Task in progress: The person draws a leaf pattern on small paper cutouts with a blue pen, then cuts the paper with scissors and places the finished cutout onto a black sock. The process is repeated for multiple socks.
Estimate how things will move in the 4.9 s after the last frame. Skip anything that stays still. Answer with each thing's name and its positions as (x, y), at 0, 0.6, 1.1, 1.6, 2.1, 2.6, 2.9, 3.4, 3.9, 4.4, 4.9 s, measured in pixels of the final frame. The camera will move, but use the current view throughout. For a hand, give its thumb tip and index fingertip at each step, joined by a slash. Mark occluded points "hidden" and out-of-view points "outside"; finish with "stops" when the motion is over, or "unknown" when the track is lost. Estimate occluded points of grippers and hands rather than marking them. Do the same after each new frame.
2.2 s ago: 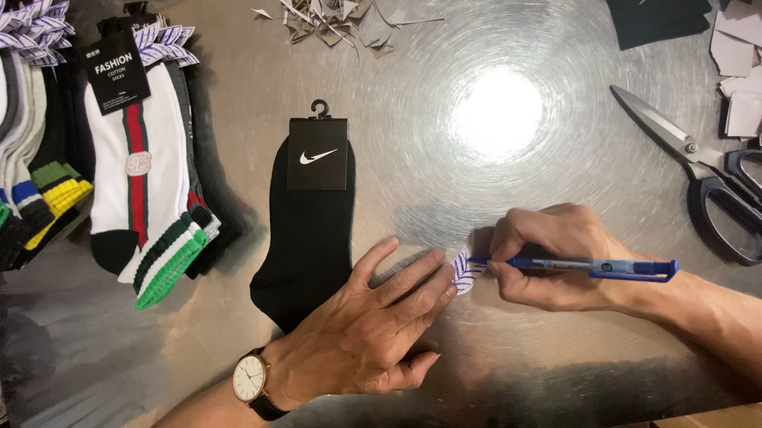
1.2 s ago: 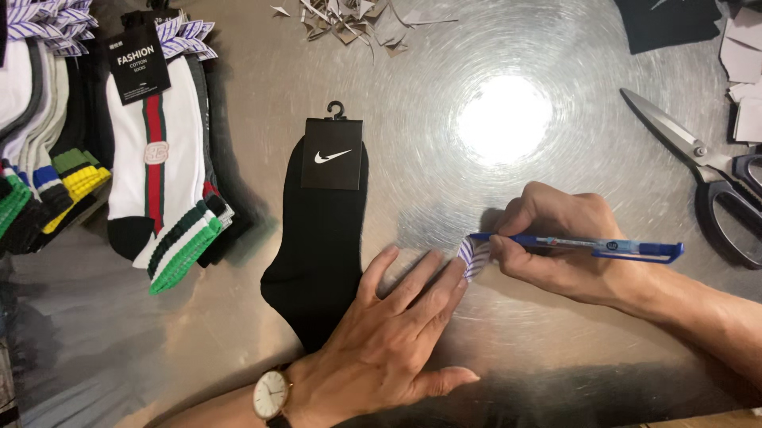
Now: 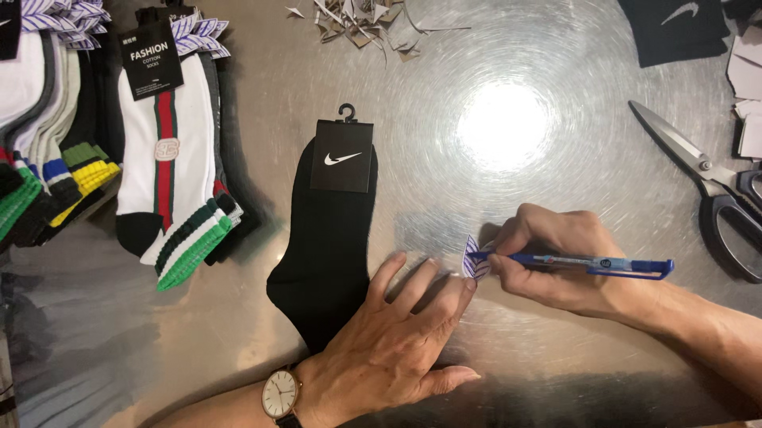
blue pen: (571, 263) (567, 273) (570, 272) (572, 269) (596, 255) (586, 281) (581, 294) (570, 296) (571, 295) (576, 280) (571, 281)
leaf-patterned paper cutout: (475, 259) (476, 259) (476, 260) (479, 257) (476, 257) (471, 259) (457, 262) stops
left hand: (473, 385)/(463, 288) (473, 386)/(465, 289) (474, 384)/(466, 290) (454, 359)/(463, 298) (425, 352)/(464, 283) (419, 352)/(459, 280) (429, 354)/(460, 285) (432, 361)/(439, 312) (433, 359)/(440, 309) (431, 362)/(440, 303) (428, 356)/(451, 297)
right hand: (496, 271)/(511, 262) (494, 287)/(510, 276) (496, 287)/(510, 278) (500, 287)/(514, 278) (514, 269)/(525, 268) (505, 289)/(523, 279) (504, 300)/(518, 288) (499, 308)/(513, 295) (496, 303)/(513, 294) (500, 289)/(517, 277) (496, 293)/(512, 282)

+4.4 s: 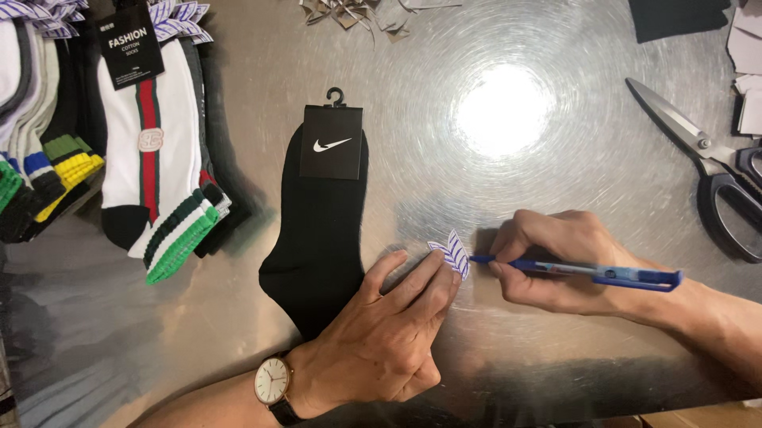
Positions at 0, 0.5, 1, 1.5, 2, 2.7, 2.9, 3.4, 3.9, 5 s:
blue pen: (575, 270) (570, 271) (566, 261) (570, 256) (568, 254) (569, 262) (564, 260) (575, 265) (558, 259) (501, 134)
leaf-patterned paper cutout: (452, 254) (454, 255) (453, 257) (456, 256) (459, 258) (459, 258) (460, 256) (462, 258) (464, 260) (438, 243)
black Nike sock pair: (319, 221) (319, 221) (319, 221) (319, 221) (319, 221) (319, 221) (319, 221) (319, 221) (319, 221) (287, 260)
left hand: (426, 355)/(436, 295) (424, 350)/(447, 289) (425, 353)/(449, 289) (425, 349)/(452, 287) (424, 351)/(449, 284) (427, 353)/(452, 282) (426, 350)/(451, 278) (423, 350)/(451, 285) (422, 349)/(447, 300) (279, 189)/(270, 161)
right hand: (497, 280)/(515, 267) (493, 284)/(509, 273) (490, 274)/(505, 261) (492, 261)/(509, 254) (493, 253)/(507, 240) (491, 260)/(505, 250) (491, 255)/(507, 246) (492, 265)/(508, 252) (488, 263)/(500, 252) (452, 286)/(443, 242)

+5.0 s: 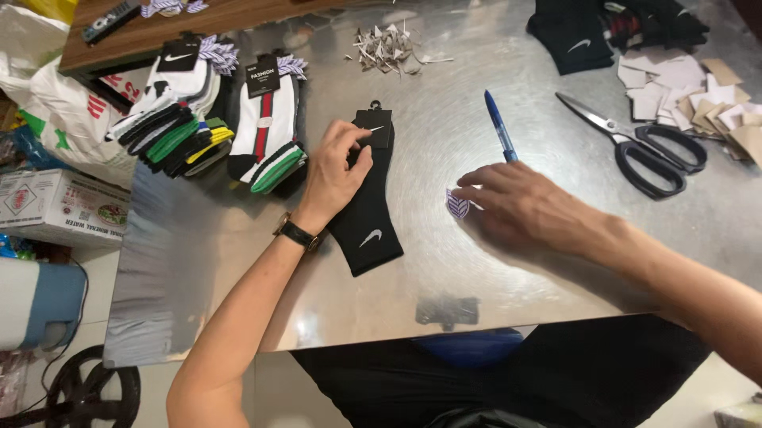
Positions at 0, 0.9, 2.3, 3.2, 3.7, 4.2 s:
leaf-patterned paper cutout: (458, 204) (468, 235) hidden (347, 120) stops
black Nike sock pair: (363, 196) (352, 285) (402, 272) (343, 179) stops
black Nike sock pair: hidden (636, 52) (636, 52) (636, 52) outside outside
left hand: (370, 150)/(369, 133) (360, 230)/(355, 223) (416, 229)/(384, 186) (404, 330)/(378, 303) (407, 310)/(400, 283) (396, 282)/(395, 264)
right hand: (466, 220)/(462, 200) (492, 244)/(479, 236) (446, 186)/(453, 171) (477, 41)/(484, 27) outside (750, 110)/outside

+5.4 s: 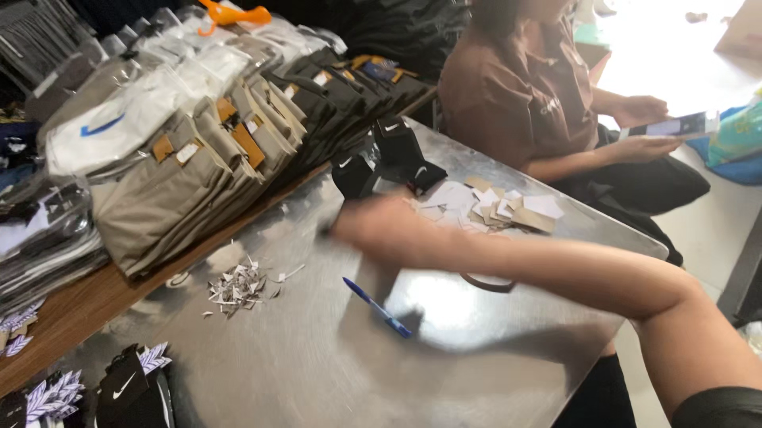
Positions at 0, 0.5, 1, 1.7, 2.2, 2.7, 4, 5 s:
black Nike sock pair: (330, 228) (332, 408) outside stops
left hand: outside/(317, 411) outside/(313, 385) outside/(257, 426) outside/(277, 423) outside/(288, 426) (316, 389)/(311, 369) (338, 337)/(320, 315) (335, 337)/(333, 321)
right hand: (341, 245)/(323, 233) (461, 173)/(469, 167) (501, 158)/(503, 160) (482, 183)/(484, 180) (452, 174)/(456, 180) (432, 201)/(435, 198) (354, 321)/(341, 308) (364, 326)/(348, 301)

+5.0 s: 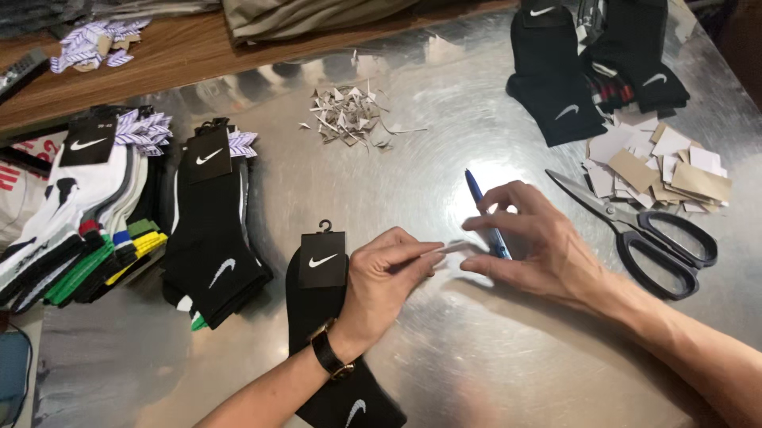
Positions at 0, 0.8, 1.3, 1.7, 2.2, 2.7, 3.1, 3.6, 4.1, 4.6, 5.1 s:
small blank paper piece: (449, 248) (439, 245) (442, 247) (442, 252) (433, 237) (436, 233) (447, 183) (436, 168) (437, 168) (440, 167) (451, 173)
black-handled scissors: (624, 224) (624, 224) (624, 224) (624, 224) (628, 225) (713, 255) (506, 250) (473, 239) (473, 235) (472, 230) (472, 221)
left hand: (436, 262)/(443, 245) (430, 251)/(438, 246) (438, 254)/(441, 252) (440, 260)/(439, 266) (428, 244)/(437, 230) (434, 239)/(434, 224) (442, 193)/(435, 168) (432, 178)/(426, 157) (433, 177)/(429, 154) (432, 176)/(428, 155) (445, 184)/(440, 162)
right hand: (473, 270)/(470, 234) (453, 246)/(449, 241) (454, 251)/(453, 247) (449, 258)/(443, 248) (666, 272)/(669, 242) (661, 303)/(682, 247) (524, 292)/(477, 252) (470, 284)/(452, 242) (473, 273)/(455, 241) (466, 267)/(457, 247) (464, 253)/(457, 240)

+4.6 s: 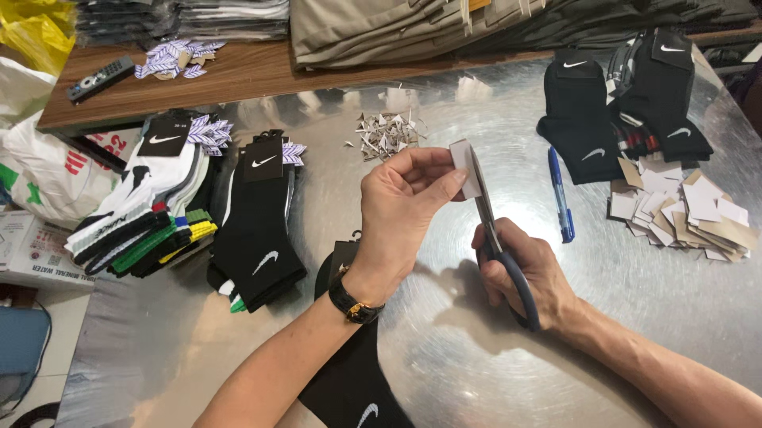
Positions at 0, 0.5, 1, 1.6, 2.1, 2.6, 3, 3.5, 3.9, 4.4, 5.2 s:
small blank paper piece: (466, 169) (475, 175) (480, 187) (477, 186) (476, 186) (473, 188) (467, 190) (454, 196) (449, 196) (487, 222) (463, 169)
black-handled scissors: (492, 234) (494, 226) (506, 225) (495, 228) (492, 227) (493, 228) (495, 230) (496, 234) (511, 221) (541, 183) (490, 231)
left hand: (458, 176)/(456, 157) (469, 185)/(466, 165) (477, 188)/(482, 174) (472, 191)/(473, 175) (473, 190)/(474, 174) (469, 190)/(472, 175) (465, 188)/(469, 176) (452, 192)/(456, 179) (448, 194)/(451, 179) (480, 235)/(491, 222) (460, 179)/(462, 165)
right hand: (484, 265)/(477, 250) (482, 253)/(477, 244) (505, 252)/(472, 221) (492, 256)/(470, 234) (485, 252)/(470, 237) (488, 251)/(471, 241) (490, 253)/(478, 245) (491, 261)/(482, 252) (508, 244)/(484, 232) (503, 216)/(508, 186) (486, 255)/(463, 235)

